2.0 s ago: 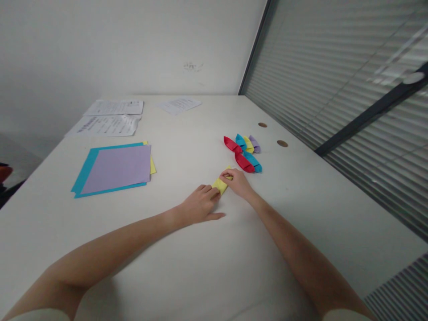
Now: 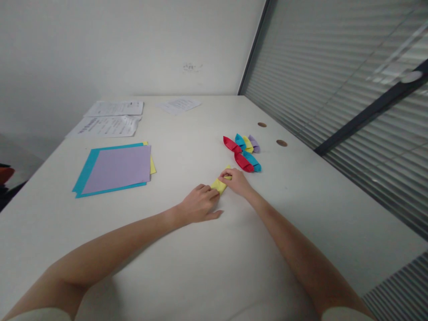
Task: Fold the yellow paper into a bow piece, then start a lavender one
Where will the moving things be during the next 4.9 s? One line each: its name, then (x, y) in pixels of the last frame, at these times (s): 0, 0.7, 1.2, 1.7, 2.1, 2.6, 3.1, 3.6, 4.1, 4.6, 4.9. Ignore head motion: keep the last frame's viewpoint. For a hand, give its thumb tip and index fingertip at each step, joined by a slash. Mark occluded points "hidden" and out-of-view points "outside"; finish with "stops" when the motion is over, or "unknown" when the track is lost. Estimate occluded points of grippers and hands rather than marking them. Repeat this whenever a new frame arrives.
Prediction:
left hand: (223, 214)/(216, 203) (220, 207)/(220, 196) (220, 207)/(225, 197) (220, 208)/(222, 197) stops
right hand: (219, 178)/(220, 179) (220, 178)/(220, 179) (220, 178)/(220, 179) (219, 178)/(220, 179) (219, 178)/(220, 179) (219, 178)/(220, 179) (222, 188)/(226, 177) (224, 187)/(231, 182) (224, 185)/(231, 181) (228, 179)/(231, 174) (227, 195)/(223, 186)

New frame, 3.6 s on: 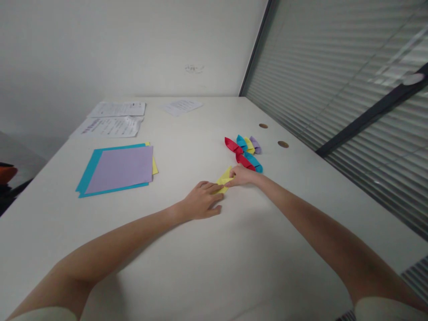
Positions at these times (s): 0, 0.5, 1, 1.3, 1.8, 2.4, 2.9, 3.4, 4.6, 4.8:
yellow folded paper: (223, 182) (223, 181) (224, 181) (224, 181) (225, 182) (224, 182) (224, 181) (224, 181) (214, 169) (216, 176)
left hand: (221, 209)/(224, 200) (220, 209)/(223, 200) (221, 209)/(223, 199) (221, 208)/(223, 198) (221, 209)/(223, 199) (221, 209)/(223, 198) (221, 208)/(224, 199) (221, 208)/(224, 198) (215, 172)/(211, 172) (217, 178)/(210, 180)
right hand: (226, 187)/(233, 182) (226, 186)/(233, 181) (230, 179)/(233, 175) (229, 196)/(225, 187) (239, 183)/(234, 180) (233, 194)/(227, 184) (228, 201)/(224, 188) (231, 196)/(227, 187) (228, 163)/(228, 157) (218, 173)/(217, 177)

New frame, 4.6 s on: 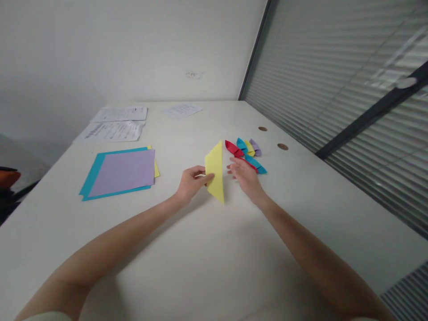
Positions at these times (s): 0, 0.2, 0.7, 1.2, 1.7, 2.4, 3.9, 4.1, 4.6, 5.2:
yellow folded paper: (215, 172) (217, 179) (220, 188) (219, 184) (222, 177) (225, 185) (220, 188) (218, 190) (218, 188) (215, 186)
left hand: (216, 175)/(212, 175) (218, 180)/(211, 183) (218, 198)/(220, 193) (220, 204)/(220, 187) (216, 178)/(214, 176) (217, 188)/(220, 174) (223, 183)/(218, 174) (223, 182)/(219, 178) (218, 184)/(219, 178) (211, 181)/(212, 175)
right hand: (229, 166)/(228, 160) (218, 176)/(218, 179) (221, 185)/(221, 187) (222, 194)/(222, 188) (236, 174)/(242, 155) (227, 174)/(228, 178) (220, 187)/(224, 189) (218, 190)/(223, 190) (221, 187)/(224, 188) (224, 182)/(225, 171)

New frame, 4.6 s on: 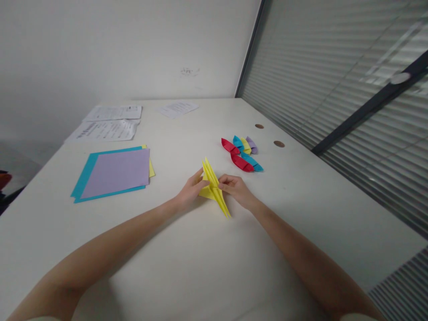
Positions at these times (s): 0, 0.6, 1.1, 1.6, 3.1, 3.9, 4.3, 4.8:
left hand: (213, 182)/(214, 176) (206, 179)/(207, 173) (216, 189)/(219, 178) (212, 188)/(216, 178) (219, 190)/(217, 183) (220, 187)/(218, 185) (218, 189)/(216, 184) (221, 184)/(218, 185)
right hand: (216, 186)/(219, 187) (219, 180)/(220, 170) (218, 190)/(217, 184) (215, 190)/(217, 189) (213, 183)/(218, 181) (215, 179)/(218, 180) stops

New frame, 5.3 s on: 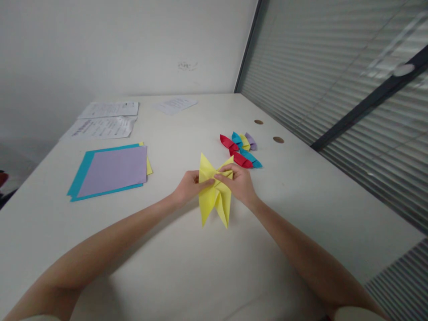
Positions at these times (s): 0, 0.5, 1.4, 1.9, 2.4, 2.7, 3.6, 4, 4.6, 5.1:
yellow folded paper: (215, 188) (215, 189) (215, 189) (215, 189) (216, 188) (216, 189) (213, 188) (211, 185) (210, 182) (210, 206)
left hand: (218, 181)/(215, 182) (219, 183)/(216, 182) (218, 184)/(215, 184) (218, 182)/(215, 184) (216, 175)/(215, 183) (215, 175)/(215, 183) (215, 185)/(212, 183) (214, 182)/(209, 178) (211, 179)/(207, 175) (214, 203)/(216, 172)
right hand: (214, 174)/(218, 174) (214, 175)/(218, 174) (213, 176)/(217, 175) (214, 175)/(218, 172) (215, 174)/(223, 156) (215, 174)/(227, 153) (212, 176)/(224, 155) (209, 182)/(210, 178) (231, 160)/(231, 166) (219, 196)/(218, 194)

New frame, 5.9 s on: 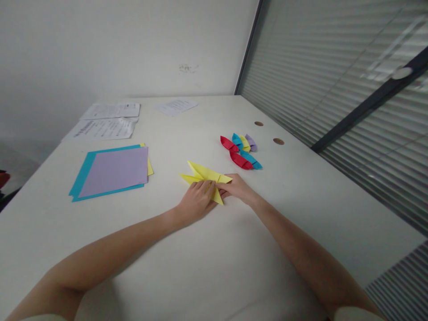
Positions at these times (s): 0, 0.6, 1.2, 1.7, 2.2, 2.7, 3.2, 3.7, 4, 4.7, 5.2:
left hand: (218, 201)/(217, 188) (225, 212)/(217, 188) (226, 214)/(214, 190) (225, 212)/(214, 190) (223, 203)/(215, 191) (214, 195)/(208, 190) (207, 190)/(208, 190) (206, 187)/(210, 184) (207, 188)/(211, 184) (212, 187)/(211, 181) (209, 196)/(214, 180)
right hand: (212, 185)/(216, 184) (217, 186)/(211, 182) (220, 193)/(221, 183) (217, 188)/(218, 175) (236, 177)/(232, 175) (218, 183)/(219, 176) (224, 178)/(223, 171) (220, 180)/(220, 180) (223, 185)/(216, 187) (216, 190)/(212, 188) (218, 185)/(219, 183)

